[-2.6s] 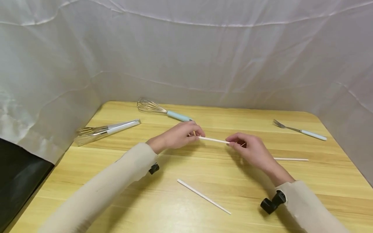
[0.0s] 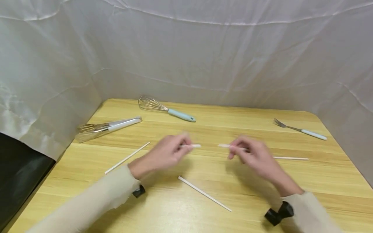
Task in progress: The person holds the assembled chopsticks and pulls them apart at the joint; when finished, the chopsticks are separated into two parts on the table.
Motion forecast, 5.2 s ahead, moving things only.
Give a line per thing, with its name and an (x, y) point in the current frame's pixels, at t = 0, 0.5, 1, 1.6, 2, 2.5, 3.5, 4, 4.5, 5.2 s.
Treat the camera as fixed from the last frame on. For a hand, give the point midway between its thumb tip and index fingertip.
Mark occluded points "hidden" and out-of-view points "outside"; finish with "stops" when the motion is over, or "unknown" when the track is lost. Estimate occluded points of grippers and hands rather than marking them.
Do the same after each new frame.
white chopstick handle half: (173, 139) (162, 135) (176, 138) (183, 142) stops
white chopstick tip half: (232, 147) (254, 153) (240, 160) (233, 166) (234, 164) stops
white chopstick handle half: (191, 185) (191, 185) (191, 185) (191, 185) (191, 185) (191, 185) (191, 185) (191, 185) (191, 187) (196, 178)
white chopstick tip half: (217, 202) (217, 202) (217, 202) (217, 202) (217, 202) (217, 202) (217, 202) (217, 201) (215, 196) (222, 182)
right hand: (233, 150) (251, 154) (237, 162) (230, 168) (232, 168) (230, 168) (220, 193) (218, 195) (219, 198) (226, 184)

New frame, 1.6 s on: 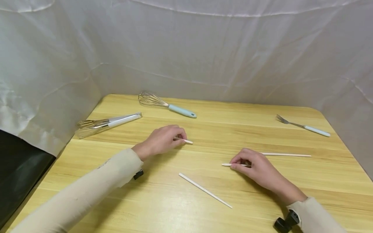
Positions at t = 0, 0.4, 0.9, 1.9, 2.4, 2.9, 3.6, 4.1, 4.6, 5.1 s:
white chopstick handle half: (191, 182) (191, 182) (191, 182) (191, 182) (191, 182) (192, 184) (197, 175) (199, 160) stops
white chopstick tip half: (217, 199) (217, 199) (217, 199) (217, 199) (218, 199) (216, 193) (223, 180) (223, 169) (224, 163) (225, 161)
left hand: (186, 142) (186, 143) (186, 143) (186, 143) (186, 143) (186, 143) (187, 139) (199, 155) (201, 161) (203, 162)
right hand: (231, 165) (233, 165) (231, 166) (221, 191) (218, 193) (220, 195) (227, 182) (228, 172) (226, 165) (222, 163)

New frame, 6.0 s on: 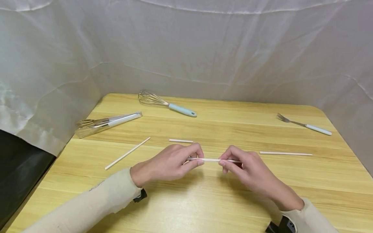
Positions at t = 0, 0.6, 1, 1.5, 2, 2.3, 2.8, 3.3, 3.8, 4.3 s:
white chopstick handle half: (198, 159) (199, 160) (194, 154) (164, 141) (171, 142) (176, 144) (181, 150) (185, 149) (186, 149) (191, 147)
white chopstick tip half: (226, 161) (226, 162) (233, 156) (268, 150) (257, 151) (247, 154) (236, 157) stops
left hand: (203, 162) (203, 163) (194, 156) (171, 143) (176, 144) (178, 146) (183, 152) (186, 152) (185, 151) (170, 144)
right hand: (222, 164) (223, 165) (236, 158) (267, 151) (255, 152) (245, 154) (236, 157) stops

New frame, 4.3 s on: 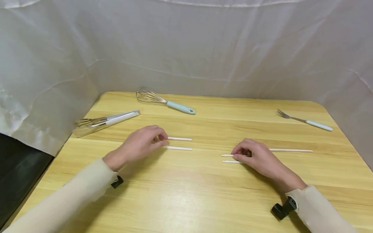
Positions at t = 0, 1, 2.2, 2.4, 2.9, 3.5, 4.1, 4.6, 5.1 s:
white chopstick handle half: (119, 156) (125, 153) (170, 151) (180, 154) (199, 161) (201, 155) stops
white chopstick tip half: (138, 144) (141, 146) (189, 148) (198, 153) (217, 162) (222, 159) stops
left hand: (168, 143) (134, 151) (177, 151) (187, 154) (204, 163) (203, 159) stops
right hand: (233, 155) (234, 155) (232, 150) (227, 149) (215, 162) (220, 160) (221, 160) (217, 160) (217, 161)

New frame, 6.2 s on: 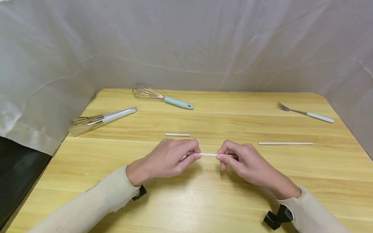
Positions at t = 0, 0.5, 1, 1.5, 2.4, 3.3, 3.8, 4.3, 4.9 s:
white chopstick handle half: (198, 154) (198, 154) (200, 154) (187, 150) (167, 142) (178, 152) stops
white chopstick tip half: (222, 155) (222, 156) (224, 157) (231, 161) (243, 168) (238, 170) stops

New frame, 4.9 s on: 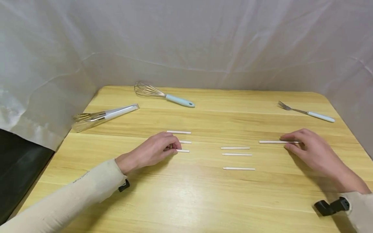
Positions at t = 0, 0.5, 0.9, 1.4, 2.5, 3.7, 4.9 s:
white chopstick handle half: (271, 142) (269, 139) (250, 138) (222, 147) (200, 153) (202, 154) (179, 143)
white chopstick tip half: (294, 142) (291, 144) (270, 145) (245, 151) (227, 155) (227, 156) (254, 160)
left hand: (179, 152) (179, 151) (183, 146) (198, 148) (205, 157) (209, 158) (187, 147)
right hand: (283, 141) (282, 143) (264, 145) (240, 152) (226, 158) (221, 161) (250, 162)

